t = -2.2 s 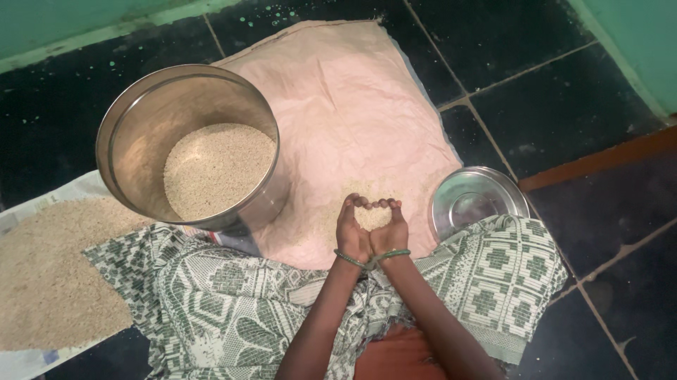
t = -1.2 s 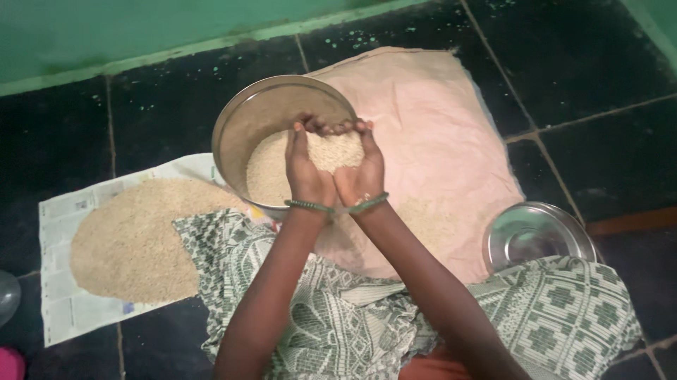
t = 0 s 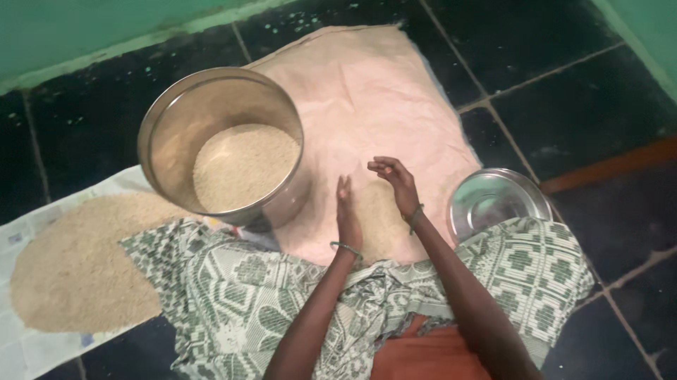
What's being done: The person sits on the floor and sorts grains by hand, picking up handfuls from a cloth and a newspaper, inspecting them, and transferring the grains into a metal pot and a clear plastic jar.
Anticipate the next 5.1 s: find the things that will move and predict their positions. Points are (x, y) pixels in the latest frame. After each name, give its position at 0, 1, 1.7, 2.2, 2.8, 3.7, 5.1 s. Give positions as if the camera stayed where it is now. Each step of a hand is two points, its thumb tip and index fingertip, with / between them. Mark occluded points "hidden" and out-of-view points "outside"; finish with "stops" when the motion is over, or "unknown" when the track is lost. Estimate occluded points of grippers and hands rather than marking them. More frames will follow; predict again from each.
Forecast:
left hand: (343, 191)/(343, 175) (353, 220)/(339, 211) (350, 207)/(368, 195) (364, 201)/(372, 200) (352, 180)/(359, 188) (201, 107)/(201, 77) (357, 210)/(368, 197)
right hand: (385, 167)/(375, 160) (365, 238)/(350, 219) (409, 201)/(399, 189) (407, 204)/(397, 203) (405, 184)/(402, 185) (231, 83)/(213, 66) (410, 209)/(394, 197)

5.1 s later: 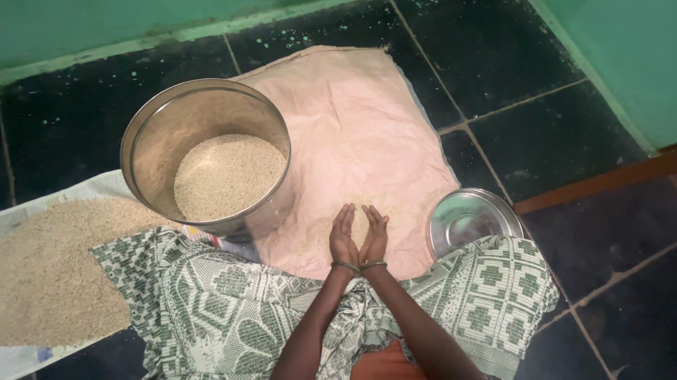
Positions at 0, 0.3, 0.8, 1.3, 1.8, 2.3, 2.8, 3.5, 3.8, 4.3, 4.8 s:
left hand: (335, 219)/(346, 206) (334, 222)/(344, 212) (335, 212)/(345, 208) (281, 165)/(301, 163) (193, 122)/(214, 112) (232, 131)/(230, 99) (328, 178)/(333, 160) (344, 223)/(349, 215) (331, 224)/(340, 214) (338, 222)/(345, 214) (342, 212)/(352, 206)
right hand: (386, 219)/(371, 207) (382, 220)/(370, 211) (384, 216)/(374, 216) (363, 154)/(351, 161) (236, 113)/(223, 115) (249, 123)/(239, 104) (364, 165)/(345, 158) (356, 220)/(352, 209) (378, 218)/(369, 208) (377, 222)/(369, 213) (387, 215)/(379, 214)

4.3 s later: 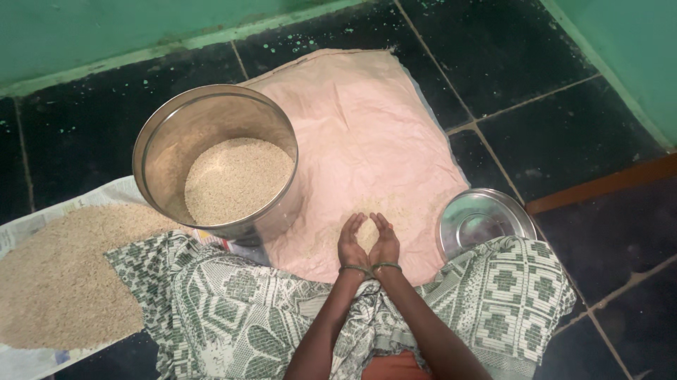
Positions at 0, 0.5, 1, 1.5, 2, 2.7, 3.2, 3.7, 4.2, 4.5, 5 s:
left hand: (348, 225)/(355, 216) (353, 214)/(362, 209) (337, 175)/(351, 162) (215, 133)/(230, 117) (246, 144)/(222, 136) (361, 207)/(360, 194) (353, 225)/(356, 226) (336, 224)/(352, 213) (352, 225)/(359, 217) (354, 221)/(363, 215) (344, 187)/(361, 172)
right hand: (388, 225)/(379, 215) (397, 218)/(389, 216) (397, 171)/(383, 169) (279, 114)/(263, 112) (251, 141)/(234, 136) (378, 195)/(364, 190) (374, 220)/(365, 217) (395, 223)/(376, 216) (385, 222)/(378, 218) (387, 222)/(385, 219) (403, 184)/(391, 178)

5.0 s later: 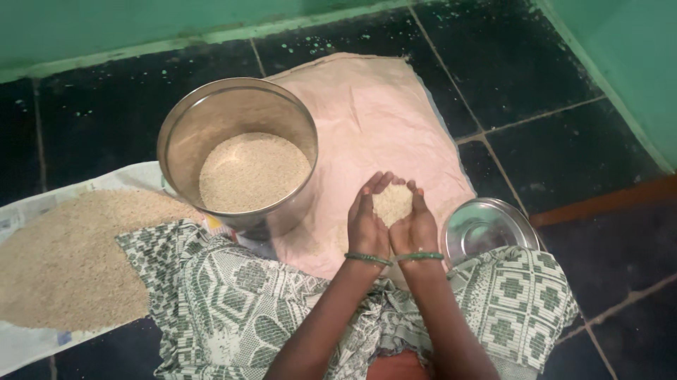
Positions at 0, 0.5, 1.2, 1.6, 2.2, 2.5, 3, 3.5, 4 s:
left hand: (365, 188)/(381, 175) (245, 114)/(260, 95) (316, 131)/(300, 92) (365, 176)/(357, 156) (344, 212)/(346, 205) (340, 215)/(345, 210) (353, 217)/(365, 210) (359, 209)/(374, 202) (348, 176)/(365, 164)
right hand: (419, 190)/(407, 183) (308, 106)/(288, 100) (321, 123)/(301, 114) (361, 222)/(359, 200) (365, 258)/(352, 245) (381, 212)/(376, 191) (386, 219)/(376, 211) (398, 219)/(386, 207) (390, 185)/(374, 167)

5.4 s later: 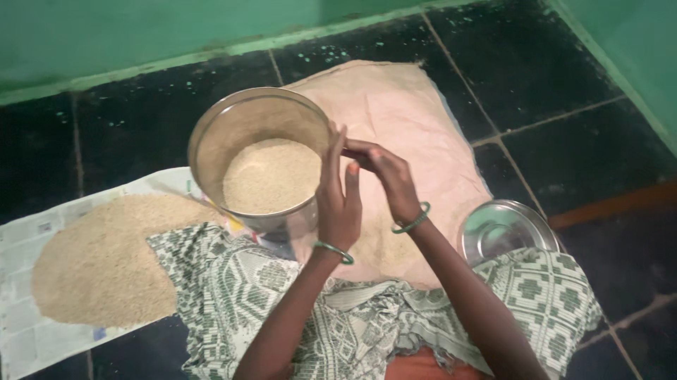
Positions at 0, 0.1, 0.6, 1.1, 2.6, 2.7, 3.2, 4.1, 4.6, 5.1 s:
round steel lid: (509, 239) (509, 239) (509, 239) (509, 239) (532, 218) (535, 212) (554, 178) (560, 166) stops
pink sack cloth: (381, 174) (381, 174) (381, 174) (381, 174) (381, 174) (381, 174) (381, 174) (402, 165) (413, 153) (414, 147)
left hand: (353, 164)/(342, 132) (380, 187)/(371, 157) (380, 233)/(337, 233) (398, 235)/(371, 216) (391, 233)/(366, 219) stops
right hand: (377, 153)/(353, 146) (408, 161)/(385, 156) (427, 209)/(458, 203) (441, 208)/(463, 203) (481, 211)/(483, 211) (485, 205)/(489, 203) (509, 189)/(510, 183) (504, 185)/(512, 182) (515, 186)/(517, 180) (492, 187)/(512, 184)

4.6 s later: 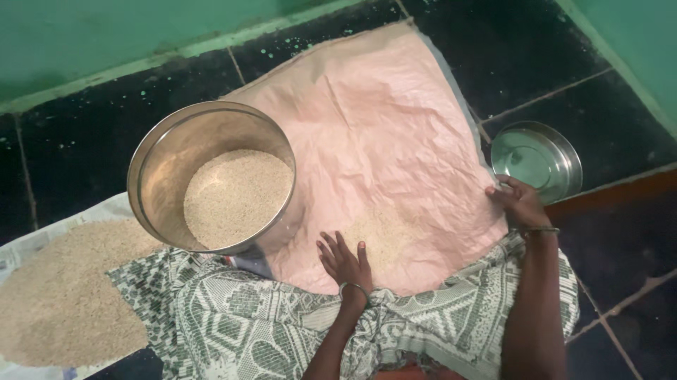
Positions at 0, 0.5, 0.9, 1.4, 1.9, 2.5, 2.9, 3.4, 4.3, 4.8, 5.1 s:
pink sack cloth: (376, 161) (376, 156) (375, 163) (354, 174) stops
left hand: (362, 244)/(335, 232) (361, 245)/(336, 232) (360, 245)/(335, 232) (355, 244)/(333, 232) (354, 229)/(327, 206) (361, 246)/(348, 219) (351, 260)/(342, 241) (364, 275)/(339, 248) (322, 262)/(290, 252) (332, 258)/(307, 245) (351, 242)/(355, 232)
right hand: (486, 190)/(489, 181) (461, 193)/(485, 186) (462, 194)/(484, 179) (440, 187)/(446, 169) (394, 218)/(392, 206) (369, 234)/(358, 215) (369, 235)/(364, 226) (369, 235)/(364, 215) (356, 263)/(346, 231) (350, 261)/(349, 237) (367, 244)/(364, 232)

